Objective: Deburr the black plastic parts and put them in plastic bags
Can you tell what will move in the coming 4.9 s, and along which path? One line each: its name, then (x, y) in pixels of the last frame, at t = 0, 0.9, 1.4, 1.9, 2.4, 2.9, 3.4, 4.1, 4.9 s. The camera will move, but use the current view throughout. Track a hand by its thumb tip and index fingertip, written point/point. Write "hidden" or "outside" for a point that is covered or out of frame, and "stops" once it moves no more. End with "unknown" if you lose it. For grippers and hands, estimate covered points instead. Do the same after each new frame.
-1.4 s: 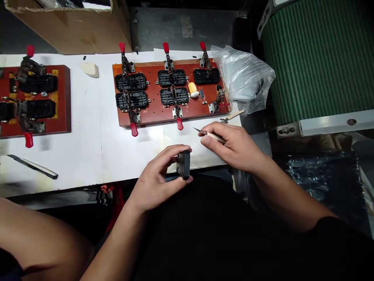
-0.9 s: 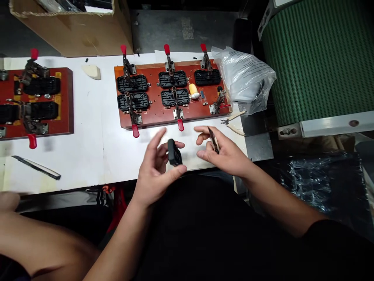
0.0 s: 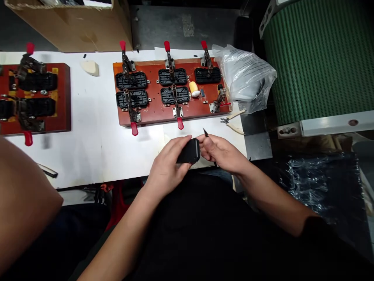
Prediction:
black plastic cover: (189, 151) (186, 154) (185, 154) (185, 152) (186, 152) (187, 157) (193, 161) (175, 144) (166, 153)
slim metal deburring knife: (210, 146) (201, 154) (196, 165) (196, 163) (198, 162) (206, 146) (210, 136) (217, 167) (214, 138)
small yellow and white cylinder: (194, 89) (194, 89) (194, 89) (194, 89) (194, 89) (194, 89) (194, 89) (194, 89) (176, 102)
left hand: (190, 160)/(193, 136) (198, 169)/(189, 138) (191, 168)/(191, 137) (191, 166)/(190, 136) (193, 167)/(189, 139) (195, 172)/(193, 145) (199, 174)/(196, 147) (186, 156)/(172, 134) (174, 165)/(166, 140)
right hand: (201, 138)/(197, 149) (202, 159)/(193, 153) (203, 167)/(188, 161) (203, 165)/(189, 160) (204, 164)/(191, 159) (209, 147)/(199, 142) (193, 155)/(202, 142) (201, 169)/(195, 164) (183, 115)/(175, 100)

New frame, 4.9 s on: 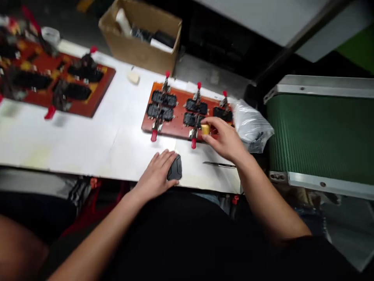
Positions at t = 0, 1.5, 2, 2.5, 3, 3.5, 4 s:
black plastic cover: (175, 167) (174, 174) (176, 173) (174, 172) (178, 175) (176, 174) (177, 171)
small yellow and white cylinder: (205, 130) (175, 167) (183, 182) (178, 162) (184, 183) (182, 161) (214, 116)
right hand: (202, 140)/(199, 127) (181, 171)/(175, 168) (186, 179)/(178, 178) (185, 172)/(181, 169) (186, 175)/(181, 174) (181, 167)/(183, 164) (207, 127)/(213, 115)

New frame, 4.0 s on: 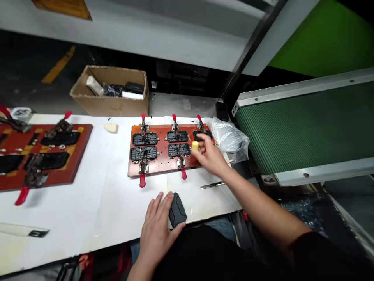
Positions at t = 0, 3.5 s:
black plastic cover: (176, 210) (212, 226)
small yellow and white cylinder: (195, 147) (193, 139)
left hand: (178, 221)/(173, 197) (220, 240)/(207, 208)
right hand: (192, 156)/(194, 144) (345, 238)/(349, 227)

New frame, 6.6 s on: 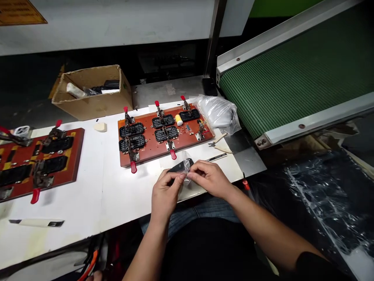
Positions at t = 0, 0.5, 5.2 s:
small clear plastic bag: (186, 172) (192, 163) hidden
left hand: (184, 174)/(184, 177) (177, 173)/(180, 174) (62, 183)/(39, 195)
right hand: (189, 174)/(192, 176) (201, 158)/(202, 160) unknown

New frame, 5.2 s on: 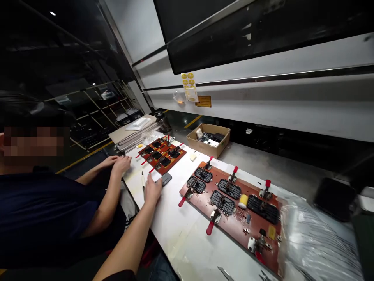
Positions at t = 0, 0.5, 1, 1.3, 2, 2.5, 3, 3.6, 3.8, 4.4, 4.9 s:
black plastic cover: hidden outside (218, 197) (253, 212) (263, 220) (261, 223) stops
red-handled toggle clamp: (259, 247) (259, 247) (259, 247) (259, 247) (259, 247) (259, 247) (254, 239) (257, 244) stops
red-handled toggle clamp: (266, 192) (266, 192) (266, 192) (266, 192) (266, 192) (266, 192) (266, 192) (266, 192) (263, 186) (264, 183) (269, 185)
left hand: (160, 176)/(153, 174) (219, 257)/(230, 227) (215, 203)/(216, 190) (255, 215)/(253, 202) (256, 217)/(261, 212) (248, 231)/(260, 236) (215, 214)/(222, 219) (197, 217)/(201, 223) stops

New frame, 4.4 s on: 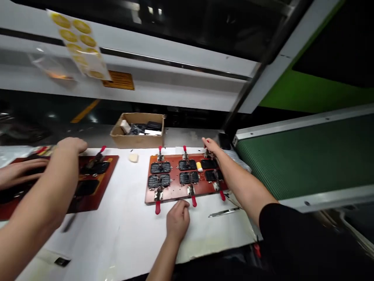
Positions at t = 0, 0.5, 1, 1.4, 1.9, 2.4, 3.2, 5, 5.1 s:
slim metal deburring knife: (224, 212) (224, 212) (224, 212) (224, 212) (224, 212) (224, 212) (224, 212) (231, 238) (238, 238)
black plastic cover: (209, 164) (210, 164) (210, 165) (192, 214) (193, 214) (194, 214) (183, 254) (130, 112) (117, 120)
cream-handled flush cutters: (234, 196) (234, 196) (234, 196) (234, 196) (234, 190) (244, 218) (215, 255) (255, 207) (255, 207)
left hand: (185, 207)/(190, 207) (185, 207)/(190, 206) (184, 208)/(187, 206) (203, 225)/(190, 201) unknown
right hand: (202, 142)/(205, 145) (212, 163)/(214, 162) (215, 166)/(217, 165) (205, 234)/(202, 232) (235, 197)/(234, 187) (241, 229)/(233, 208) (213, 270)/(205, 259) (239, 249)/(234, 239) (242, 256)/(240, 233)

